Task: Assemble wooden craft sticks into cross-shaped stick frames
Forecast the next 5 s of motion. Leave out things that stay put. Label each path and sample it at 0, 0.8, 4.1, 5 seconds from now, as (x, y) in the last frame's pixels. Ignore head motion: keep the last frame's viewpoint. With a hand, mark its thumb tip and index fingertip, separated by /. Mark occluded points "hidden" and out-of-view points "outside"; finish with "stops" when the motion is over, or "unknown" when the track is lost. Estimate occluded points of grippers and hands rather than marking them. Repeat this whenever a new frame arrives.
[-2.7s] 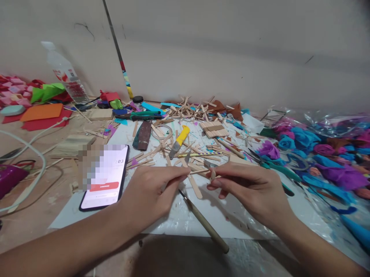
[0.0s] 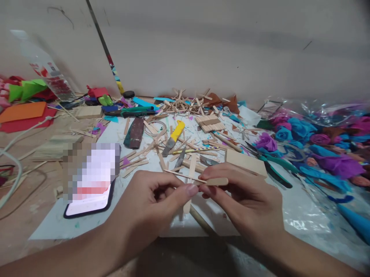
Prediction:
single wooden craft stick: (216, 182) (217, 186) (208, 174) (206, 187)
left hand: (195, 188)/(186, 213) (194, 194)/(189, 223) (168, 216)/(165, 221) (191, 187)/(187, 207)
right hand: (204, 184)/(202, 187) (203, 186)/(203, 190) (204, 179)/(201, 181) (199, 187)/(193, 188)

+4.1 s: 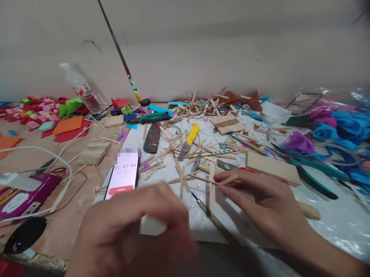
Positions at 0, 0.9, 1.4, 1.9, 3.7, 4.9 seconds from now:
single wooden craft stick: (227, 181) (225, 193) (223, 193) (192, 153) (188, 160) (197, 179)
green-handled pliers: (297, 162) (297, 162) (297, 162) (297, 162) (242, 226) (211, 193)
left hand: (188, 220)/(185, 224) (209, 193)/(206, 212) (208, 193)/(207, 212) (189, 167)/(188, 177) (191, 163)/(192, 176) (199, 183)/(197, 209)
right hand: (223, 185)/(219, 187) (218, 193)/(211, 194) (221, 194)/(213, 192) (258, 152)/(250, 155) (232, 245)/(224, 218) (210, 206)/(205, 196)

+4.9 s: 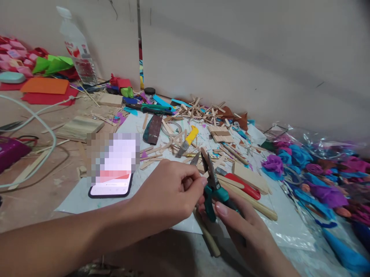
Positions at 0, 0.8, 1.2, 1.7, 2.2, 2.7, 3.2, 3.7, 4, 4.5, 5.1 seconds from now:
cross-shaped craft stick frame: hidden hidden (214, 159) (221, 177) (214, 179) (212, 183) (222, 183) (209, 171) (210, 176) (210, 176) (213, 179)
single wooden craft stick: (205, 176) (195, 162) (201, 169) (208, 181) (206, 185) (214, 183) (222, 180) (202, 170) (201, 182) (202, 179) (205, 182)
green-handled pliers: (214, 190) (213, 196) (234, 209) (236, 212) stops
left hand: (207, 180)/(202, 203) (199, 171)/(193, 192) (203, 173)/(193, 195) (211, 180)/(204, 199) (214, 188)/(206, 202) (212, 191)/(200, 212) (207, 186)/(200, 205) (198, 177)/(191, 194) (197, 187)/(192, 199) (195, 185)/(186, 201) (197, 188)/(192, 204)
right hand: (214, 201)/(204, 193) (213, 206)/(202, 192) (236, 204)/(231, 184) (212, 186)/(209, 207) (212, 185)/(209, 201) (211, 185)/(213, 205) (221, 182)/(219, 206) (224, 175)/(217, 188) (212, 186)/(207, 202) stops

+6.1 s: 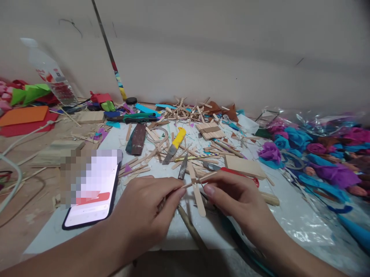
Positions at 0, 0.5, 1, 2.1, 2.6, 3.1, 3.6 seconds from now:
cross-shaped craft stick frame: (195, 185) (198, 189) (207, 171) (191, 196) (191, 193) (188, 193) (187, 195)
single wooden craft stick: (195, 182) (197, 185) (204, 171) (190, 196) (191, 192) (189, 193) (188, 195)
left hand: (181, 190)/(183, 199) (185, 193)/(189, 207) (167, 163)/(171, 168) (179, 193)/(179, 197) (192, 206)/(173, 234) (192, 204)/(187, 227) (189, 204)/(186, 229)
right hand: (201, 184)/(199, 190) (196, 192)/(193, 195) (206, 176)/(204, 186) (193, 199)/(189, 212) (199, 197)/(192, 204) (196, 198)/(191, 206) (196, 203)/(191, 208)

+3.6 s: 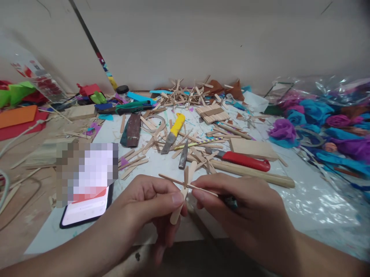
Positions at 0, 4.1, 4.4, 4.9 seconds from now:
cross-shaped craft stick frame: (187, 186) (190, 189) (191, 194) (188, 194)
single wooden craft stick: (188, 186) (193, 187) (195, 191) (189, 193)
left hand: (189, 197)/(187, 224) (183, 210)/(169, 224) (185, 205)/(191, 215) (177, 208)/(173, 233)
right hand: (198, 194)/(192, 199) (181, 205)/(189, 215) (185, 201)/(184, 212) (187, 196)/(189, 221)

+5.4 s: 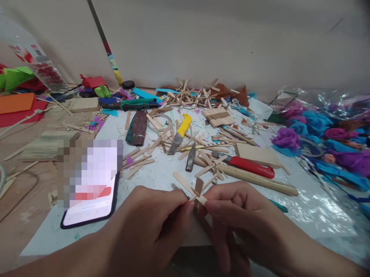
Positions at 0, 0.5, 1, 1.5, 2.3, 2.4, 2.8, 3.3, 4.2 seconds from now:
cross-shaped craft stick frame: (197, 197) (197, 200) (196, 199) (194, 194) (204, 192) (208, 188) (211, 184) (207, 196) (209, 198)
single wooden craft stick: (197, 196) (197, 199) (196, 198) (195, 193) (206, 192) (210, 188) (217, 181) (214, 194) (222, 196)
left hand: (185, 204)/(175, 231) (188, 209)/(174, 235) (186, 205)/(176, 230) (184, 199)/(175, 226) (197, 212)/(185, 224) (195, 205)/(185, 213) (194, 191)/(192, 217) (198, 194)/(193, 229) (197, 195)/(196, 223)
right hand: (202, 200)/(197, 222) (194, 212)/(197, 235) (196, 216)/(203, 237) (200, 200)/(188, 222) (207, 198)/(203, 226) (213, 194)/(210, 219) (216, 193)/(221, 217) (211, 200)/(205, 232) (218, 209)/(220, 239)

